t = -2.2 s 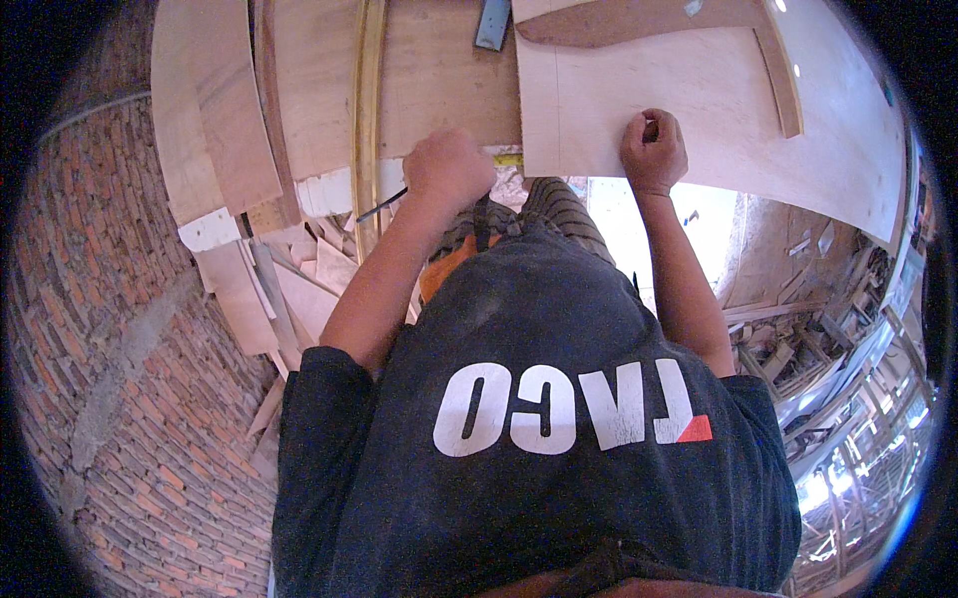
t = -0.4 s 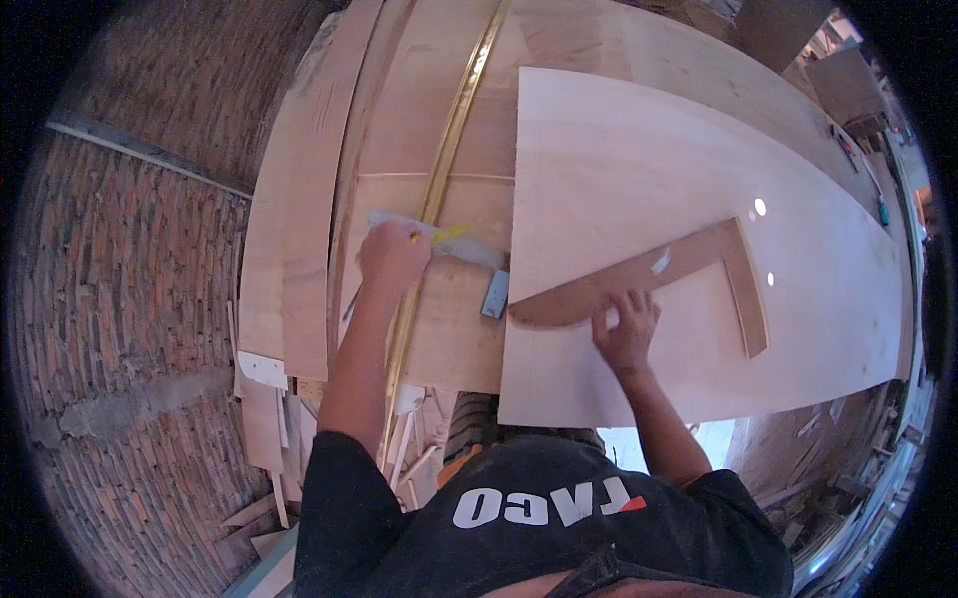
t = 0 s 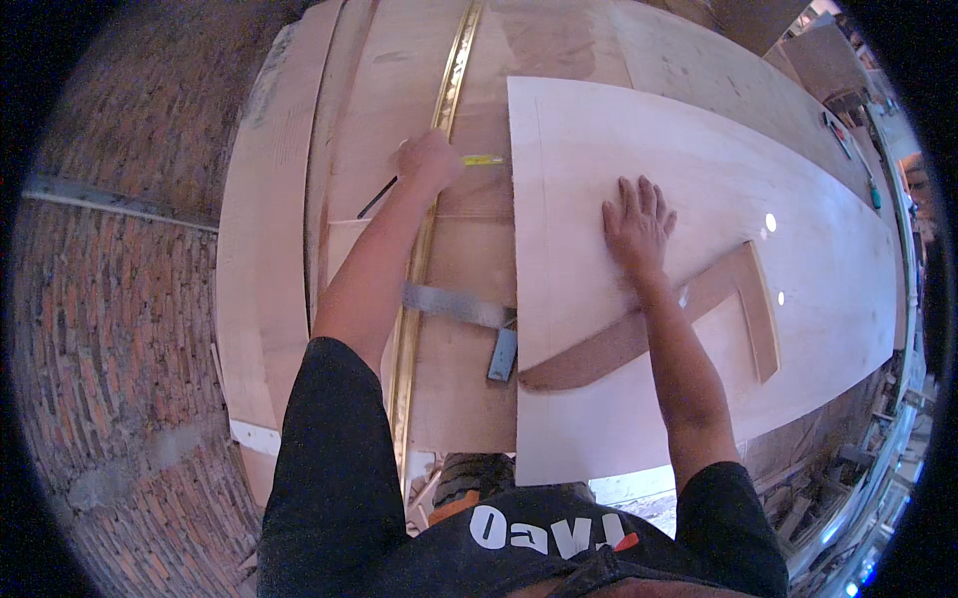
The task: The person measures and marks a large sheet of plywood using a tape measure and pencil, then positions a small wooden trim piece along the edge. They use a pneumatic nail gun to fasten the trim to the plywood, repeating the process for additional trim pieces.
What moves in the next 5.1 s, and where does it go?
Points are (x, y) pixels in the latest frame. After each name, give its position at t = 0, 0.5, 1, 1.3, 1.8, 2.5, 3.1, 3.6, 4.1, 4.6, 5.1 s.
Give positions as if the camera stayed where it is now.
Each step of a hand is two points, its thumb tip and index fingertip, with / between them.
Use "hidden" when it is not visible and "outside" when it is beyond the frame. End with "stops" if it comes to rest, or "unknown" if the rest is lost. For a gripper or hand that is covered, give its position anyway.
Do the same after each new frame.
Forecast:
yellow tape measure: (427, 157) (455, 135) (462, 136) (469, 139) (459, 164) (464, 252) (450, 256) stops
large pale plywood sheet: (704, 262) (704, 262) (704, 262) (704, 262) (704, 262) (699, 249) (693, 244) (709, 226) stops
left hand: (447, 161)/(438, 154) (476, 138)/(464, 131) (486, 138)/(473, 129) (490, 141)/(478, 131) (483, 164)/(470, 154) (488, 242)/(481, 240) (525, 188)/(535, 185) (534, 189)/(532, 182) (527, 160)/(516, 139) (533, 154)/(519, 129) (536, 154)/(526, 130)
right hand: (610, 206)/(627, 181) (612, 208)/(630, 184) (613, 208)/(630, 183) (614, 209)/(633, 184) (612, 202)/(627, 181) (512, 106)/(533, 70) stops

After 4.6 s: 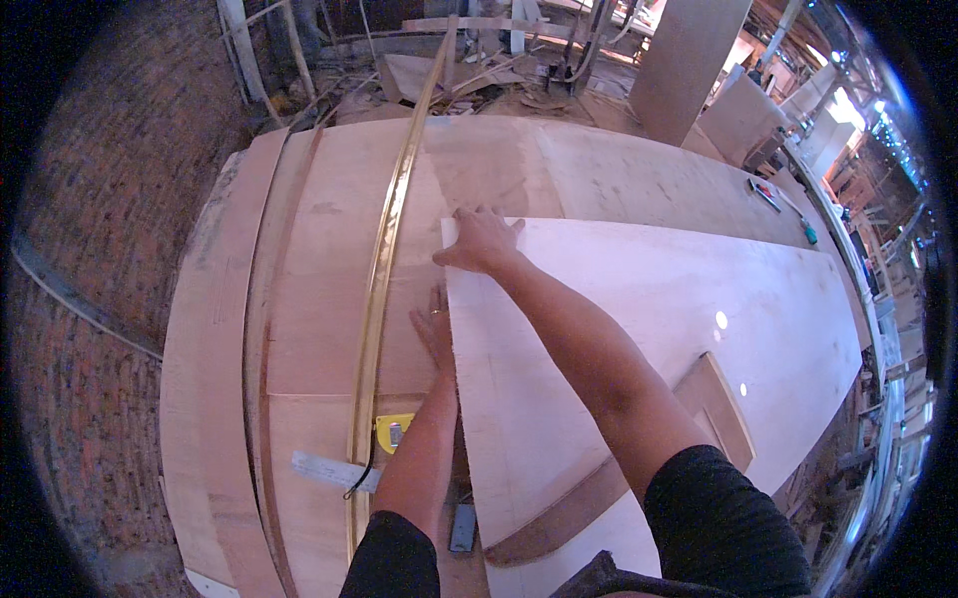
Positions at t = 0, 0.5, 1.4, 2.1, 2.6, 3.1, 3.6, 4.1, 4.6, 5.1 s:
yellow tape measure: (394, 432) (394, 432) (404, 432) (387, 401) (347, 369) (341, 315) (354, 311) (360, 312) (349, 402) (404, 455)
large pale plywood sheet: (656, 347) (653, 344) (645, 375) (642, 372) stops
left hand: (463, 309)/(447, 283) (467, 308)/(455, 282) (415, 445)/(398, 404) (415, 418)/(402, 377) (367, 353)/(358, 357) (358, 312)/(350, 313) (374, 308)/(370, 305) (381, 309)/(371, 307) (372, 394)/(358, 396) (460, 346)/(431, 345)
right hand: (434, 262)/(451, 219) (435, 262)/(452, 216) (433, 255)/(452, 219) (409, 397)/(407, 383) (445, 304)/(457, 301) (503, 301)/(515, 277) (502, 298)/(512, 277) (503, 296)/(514, 275) (503, 295)/(514, 275) (475, 237)/(497, 220)

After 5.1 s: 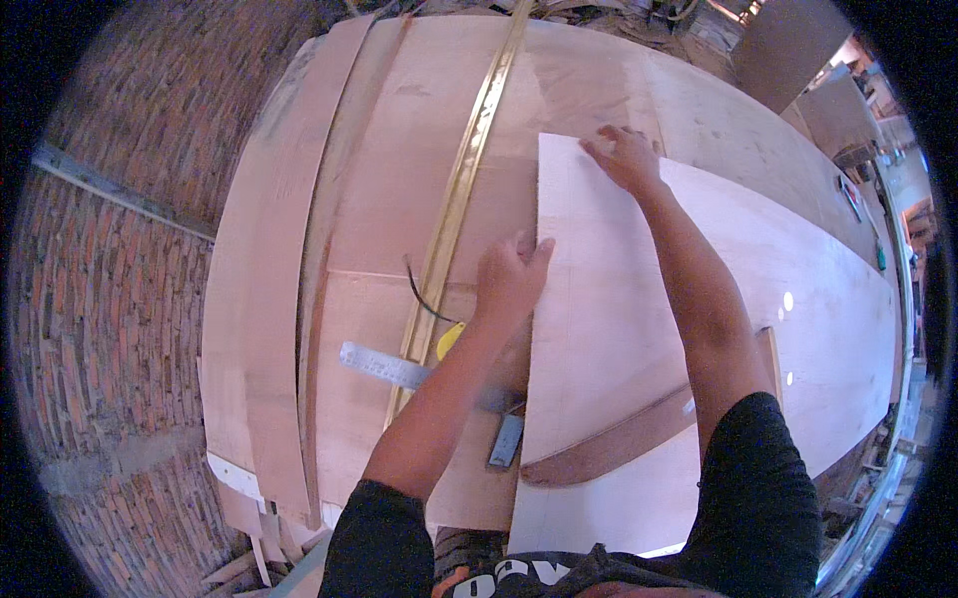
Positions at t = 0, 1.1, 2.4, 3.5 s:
left hand: (550, 249)/(518, 242) (529, 214)/(518, 201) (558, 172)/(553, 150) (498, 325)/(489, 283)
right hand: (581, 146)/(604, 137) (531, 128)/(560, 134) (526, 146)/(549, 139) (544, 140)/(565, 123)

